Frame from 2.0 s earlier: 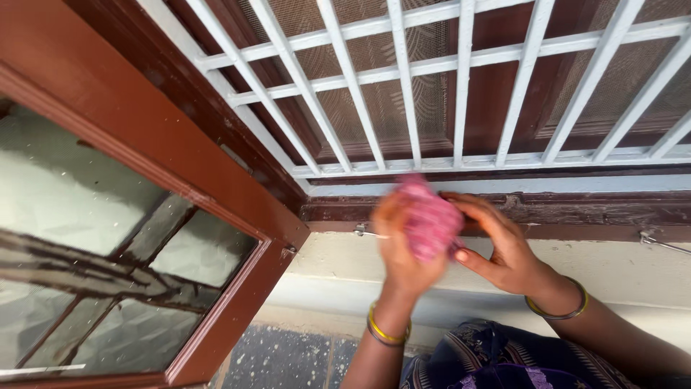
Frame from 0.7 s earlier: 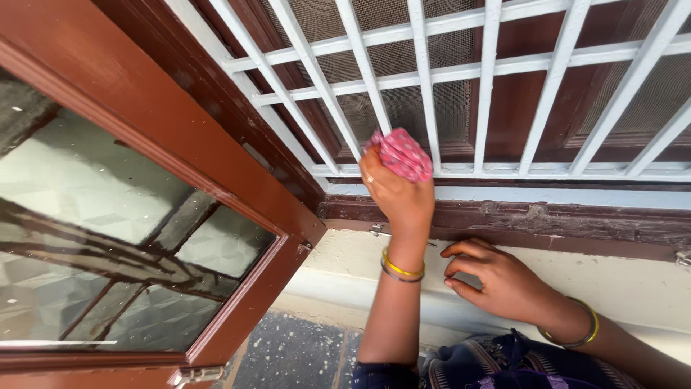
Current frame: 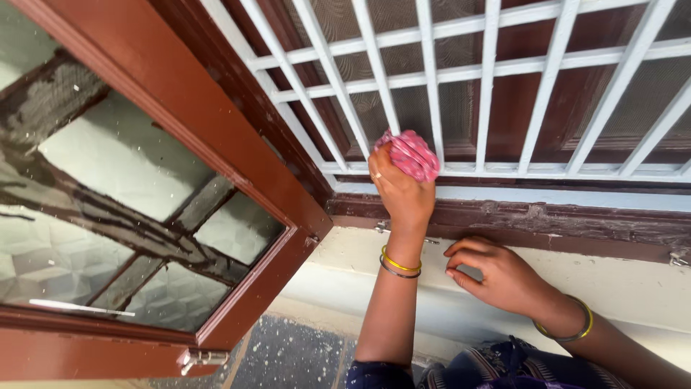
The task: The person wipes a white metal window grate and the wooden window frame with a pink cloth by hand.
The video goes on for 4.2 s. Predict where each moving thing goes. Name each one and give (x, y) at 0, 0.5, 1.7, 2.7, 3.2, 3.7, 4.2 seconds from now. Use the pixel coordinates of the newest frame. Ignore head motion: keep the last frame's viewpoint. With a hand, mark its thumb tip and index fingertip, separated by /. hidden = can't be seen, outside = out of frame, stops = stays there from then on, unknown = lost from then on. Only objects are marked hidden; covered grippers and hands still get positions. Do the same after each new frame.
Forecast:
pink patterned cloth: (411, 156) (404, 142) (364, 157) (336, 107) (349, 150) (359, 177) (360, 149)
left hand: (425, 155)/(387, 138) (421, 142)/(377, 127) (381, 158)/(339, 141) (350, 109)/(303, 90) (371, 159)/(324, 133) (375, 172)/(335, 154) (376, 150)/(336, 131)
right hand: (450, 275)/(455, 270) (456, 269)/(459, 260) (494, 215)/(502, 212) (418, 102)/(432, 83) (425, 106)/(443, 92) (428, 99)/(450, 92) (424, 82)/(451, 82)

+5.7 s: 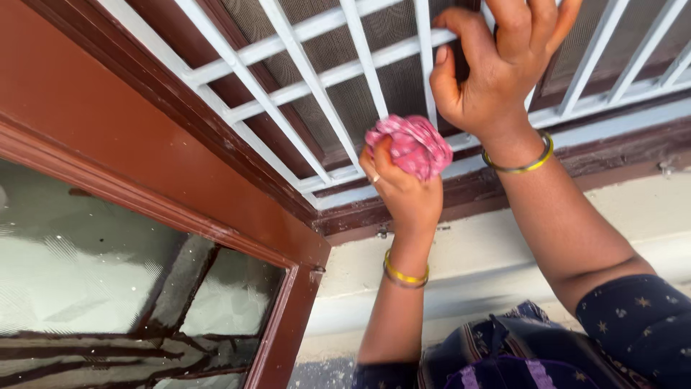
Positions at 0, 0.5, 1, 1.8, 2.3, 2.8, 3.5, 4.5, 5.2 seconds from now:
pink patterned cloth: (412, 147) (414, 134) (409, 102) (416, 128) (415, 78) (416, 93) (414, 83) (420, 145) (422, 143)
left hand: (434, 143)/(379, 129) (436, 137)/(386, 123) (429, 104)/(377, 92) (432, 130)/(387, 117) (433, 86)/(382, 70) (438, 101)/(387, 82) (434, 94)/(383, 73) (436, 135)/(392, 129) (439, 138)/(395, 127)
right hand: (442, 48)/(444, 28) (484, 37)/(451, 26) (474, 31)/(452, 30) (484, 29)/(454, 22) (478, 29)/(458, 23) (488, 25)/(458, 17) (488, 23)/(461, 15) (486, 22)/(458, 19) (486, 34)/(462, 23)

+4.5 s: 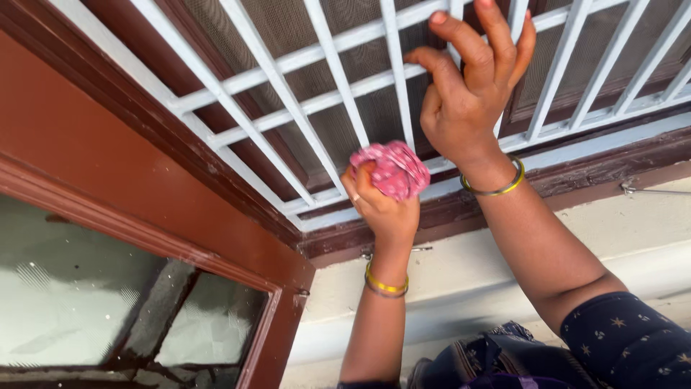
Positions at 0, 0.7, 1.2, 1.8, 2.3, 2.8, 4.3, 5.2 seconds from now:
pink patterned cloth: (393, 171) (394, 168) (391, 133) (391, 122) (441, 138) (436, 138) (395, 129) (413, 156)
left hand: (408, 161)/(365, 157) (410, 163)/(368, 155) (408, 135)/(360, 128) (412, 122)/(359, 112) (471, 148)/(416, 125) (441, 141)/(408, 130) (341, 188)/(366, 125) (400, 161)/(394, 159)
right hand: (441, 61)/(416, 59) (443, 71)/(420, 62) (445, 63)/(425, 64) (452, 62)/(427, 58) (436, 69)/(420, 64) (432, 74)/(452, 89) (410, 128)/(414, 97) (408, 167)/(416, 148)

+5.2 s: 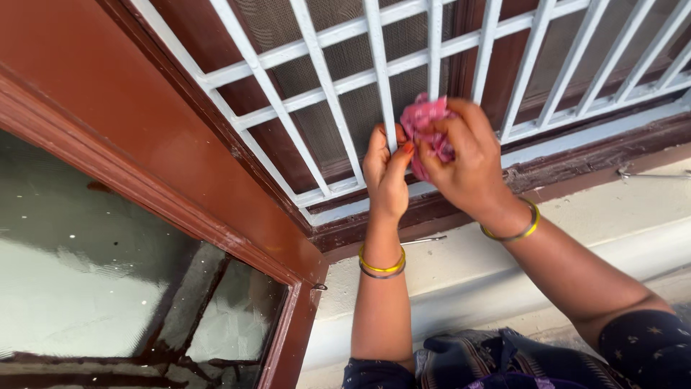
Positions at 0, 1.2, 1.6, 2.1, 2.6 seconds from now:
pink patterned cloth: (429, 132) (472, 81) (478, 79) (461, 103) (465, 125)
left hand: (412, 140)/(405, 139) (422, 130)/(397, 139) (418, 128)/(395, 136) (419, 128)/(395, 135) (425, 129)/(398, 138)
right hand: (423, 144)/(432, 123) (456, 93)/(481, 72) (465, 95)/(494, 82) (452, 113)/(477, 99) (451, 136)/(468, 130)

